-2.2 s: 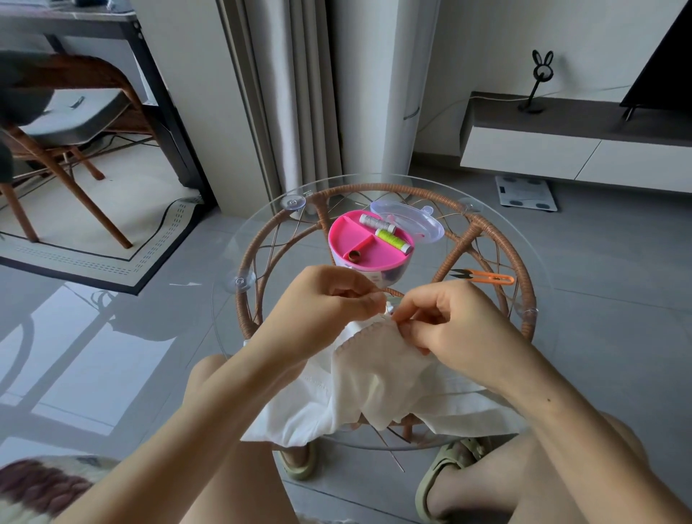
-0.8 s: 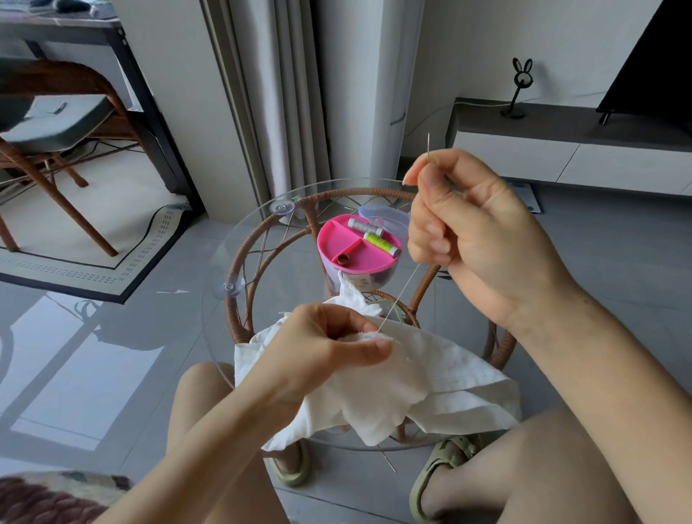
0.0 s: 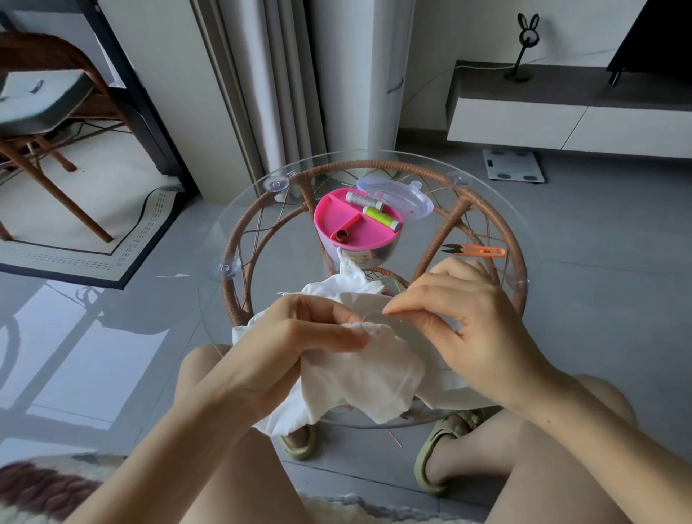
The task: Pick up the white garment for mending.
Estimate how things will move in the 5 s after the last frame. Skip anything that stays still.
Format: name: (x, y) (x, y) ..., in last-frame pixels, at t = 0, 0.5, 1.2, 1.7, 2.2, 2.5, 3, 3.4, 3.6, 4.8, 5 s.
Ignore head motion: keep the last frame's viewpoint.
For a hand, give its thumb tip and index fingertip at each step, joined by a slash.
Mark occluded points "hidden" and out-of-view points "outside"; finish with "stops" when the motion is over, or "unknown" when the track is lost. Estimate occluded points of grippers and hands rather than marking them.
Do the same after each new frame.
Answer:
white garment: (362, 365) (360, 363) (362, 363) (364, 364) (367, 363) (371, 364) (367, 363) (372, 356) (375, 355) (375, 363) (373, 364)
threaded sewing needle: (378, 317) (379, 323) (381, 325) (382, 326) (389, 311) (384, 306) (386, 307) (392, 295) (391, 288) (395, 303) (396, 303)
left hand: (371, 348)/(370, 349) (367, 346)/(369, 347) (368, 347)/(371, 349) (376, 348)/(378, 347) (386, 323)/(391, 328) (402, 309)/(404, 319) (391, 301)/(400, 311) (396, 298)/(400, 305) (395, 292)/(402, 300) (378, 293)/(388, 300) (381, 297)/(389, 300)
right hand: (398, 306)/(382, 306) (398, 310)/(381, 315) (398, 316)/(379, 322) (405, 316)/(379, 325) (407, 321)/(387, 307) (387, 317)/(374, 298) (382, 311)/(375, 311) (423, 288)/(415, 290) (430, 274)/(427, 288) (413, 307)/(392, 305) (412, 309)/(391, 307)

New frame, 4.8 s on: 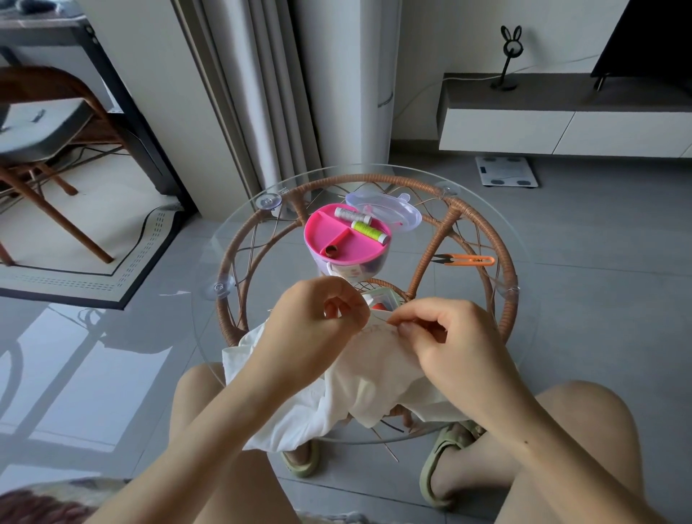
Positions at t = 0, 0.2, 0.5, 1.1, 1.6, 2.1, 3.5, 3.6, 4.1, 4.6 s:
white garment: (362, 378) (360, 379) (360, 378) (368, 375) (374, 395) (373, 389) (367, 379) (367, 380) (357, 380) (359, 381)
threaded sewing needle: (381, 317) (381, 317) (381, 307) (430, 221) (411, 167) (415, 164) (390, 320) (387, 325) (386, 337) (384, 335)
left hand: (363, 308)/(372, 315) (366, 311)/(373, 315) (378, 322)/(378, 318) (384, 327)/(386, 338) (411, 362)/(397, 363) (390, 354)/(385, 354) (363, 320)/(376, 323) (365, 321)/(378, 324) (375, 332)/(382, 327) (372, 340)/(376, 337)
right hand: (399, 320)/(377, 319) (398, 322)/(375, 321) (385, 308)/(372, 287) (417, 251)/(404, 251) (402, 200)/(388, 205) (407, 189)/(396, 200) (393, 333)/(382, 320) (394, 337)/(381, 332) (410, 336)/(387, 335) (405, 331)/(386, 333)

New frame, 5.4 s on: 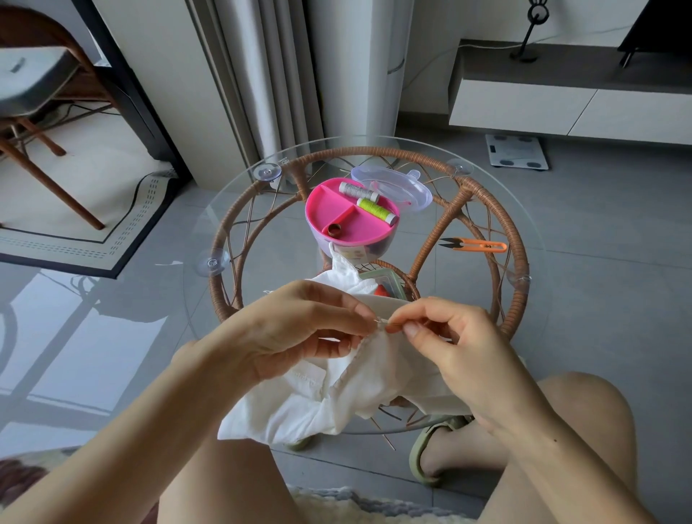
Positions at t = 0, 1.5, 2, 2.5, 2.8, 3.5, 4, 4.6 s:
white garment: (357, 373) (349, 393) (354, 385) (360, 384) (366, 385) (365, 384) (363, 389) (360, 388)
threaded sewing needle: (383, 324) (372, 330) (378, 302) (413, 313) hidden hidden hidden (406, 345)
left hand: (374, 337)/(376, 331) (375, 347)/(381, 347) (376, 337)/(381, 342) (367, 356)/(371, 358) (400, 380)/(378, 370) (368, 365)/(370, 367) (379, 389)/(360, 361) (374, 375)/(358, 351)
right hand: (397, 322)/(378, 332) (377, 331)/(362, 334) (380, 294)/(379, 298) (420, 315)/(415, 327) (387, 343)/(381, 360) (370, 359)/(372, 384) (365, 366)/(369, 398) (403, 390)/(419, 389)

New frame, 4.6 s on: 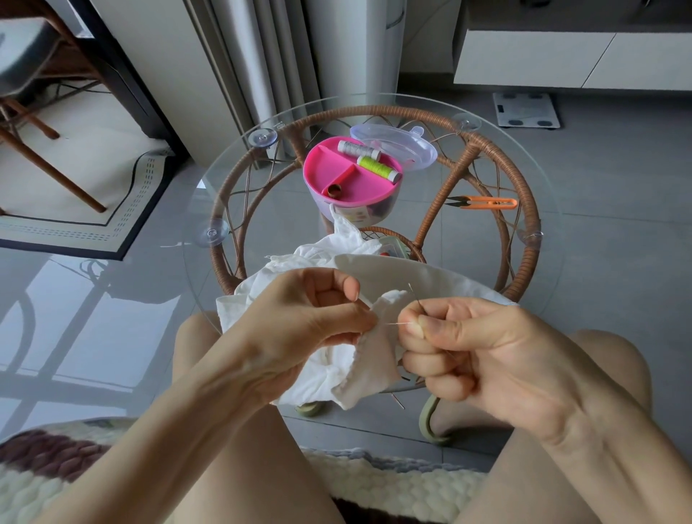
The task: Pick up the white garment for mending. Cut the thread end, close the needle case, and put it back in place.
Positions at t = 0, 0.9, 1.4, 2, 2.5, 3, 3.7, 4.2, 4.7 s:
white garment: (365, 344) (374, 324) stops
threaded sewing needle: (412, 292) (394, 185) (409, 135) (394, 114) (399, 117) (402, 124) (399, 129) (430, 146) hidden
orange thread snips: (484, 202) (470, 202) (467, 203) (451, 217) (388, 250) (389, 253) (389, 252) (476, 144) (409, 96)
left hand: (380, 330)/(362, 304) (390, 202)/(403, 208) (395, 172)/(409, 170) (375, 159)/(388, 161) (382, 163)/(396, 164) (386, 167)/(399, 167) (383, 173)/(392, 174) (423, 169)/(430, 170) (338, 129)/(344, 124)
right hand: (410, 337)/(426, 337) (418, 161)/(385, 177) (472, 196)/(481, 182) (429, 208)/(409, 202) (388, 227)/(366, 251) (378, 234)/(368, 262) (380, 230)/(369, 261) (434, 136)/(427, 150) (384, 97)/(386, 119)

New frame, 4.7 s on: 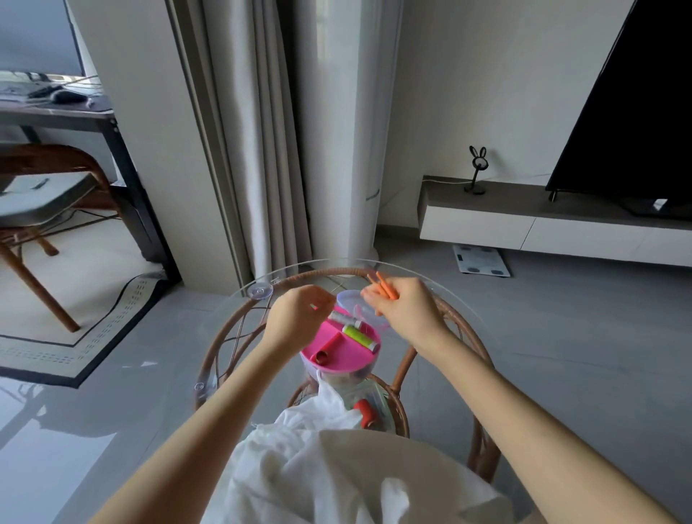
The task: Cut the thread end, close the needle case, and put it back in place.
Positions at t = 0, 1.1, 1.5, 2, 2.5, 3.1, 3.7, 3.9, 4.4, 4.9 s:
white garment: (351, 475) (351, 475) (351, 475) (351, 475) (351, 475) (351, 475) (351, 475) (355, 473) outside outside
orange thread snips: (384, 286) (364, 302) (374, 301) (407, 302) (377, 343) (373, 353) (418, 366) (420, 376) (333, 410) (303, 450)
round pink sewing case: (342, 349) (342, 349) (342, 349) (335, 340) (333, 337) (340, 336) (346, 339) stops
translucent sewing case lid: (360, 306) (360, 306) (360, 306) (367, 303) (341, 326) stops
left hand: (328, 303)/(333, 299) (336, 314)/(343, 310) (332, 311)/(343, 300) (306, 337)/(307, 320) (309, 308)/(312, 308) (335, 358)/(327, 294) outside/(359, 404) outside/(368, 411) outside/(21, 458) outside
right hand: (365, 289)/(366, 304) (356, 317)/(371, 325) (356, 304)/(377, 323) (381, 313)/(389, 318) (349, 349)/(348, 330) (353, 357)/(354, 331) (396, 358)/(394, 356) (401, 372)/(413, 404) (308, 408)/(333, 452) (276, 459)/(281, 491)

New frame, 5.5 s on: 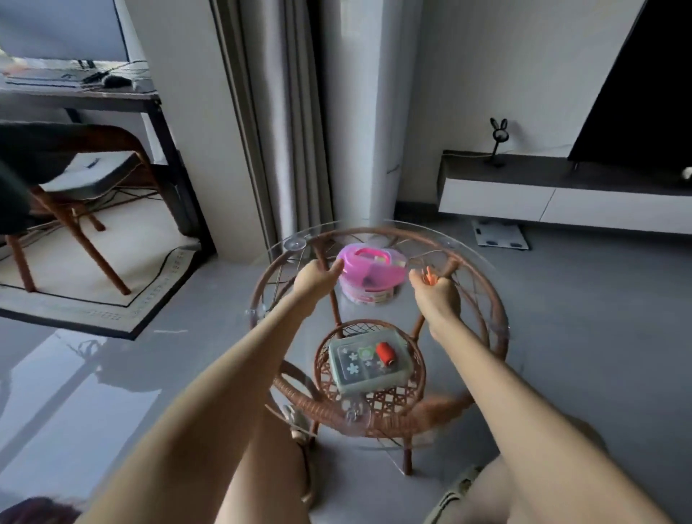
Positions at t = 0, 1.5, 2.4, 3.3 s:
orange thread snips: (429, 277) (506, 373) (376, 329) (395, 341)
round pink sewing case: (372, 273) (476, 353) (367, 331) (373, 319)
translucent sewing case lid: (372, 263) (475, 345) (366, 330) (372, 317)
left hand: (345, 258)/(337, 281) (405, 272)/(404, 265) (388, 266)/(394, 262) (388, 269)/(394, 264)
right hand: (415, 268)/(416, 285) (498, 349)/(494, 366) (363, 333)/(365, 321) (399, 343)/(395, 331)

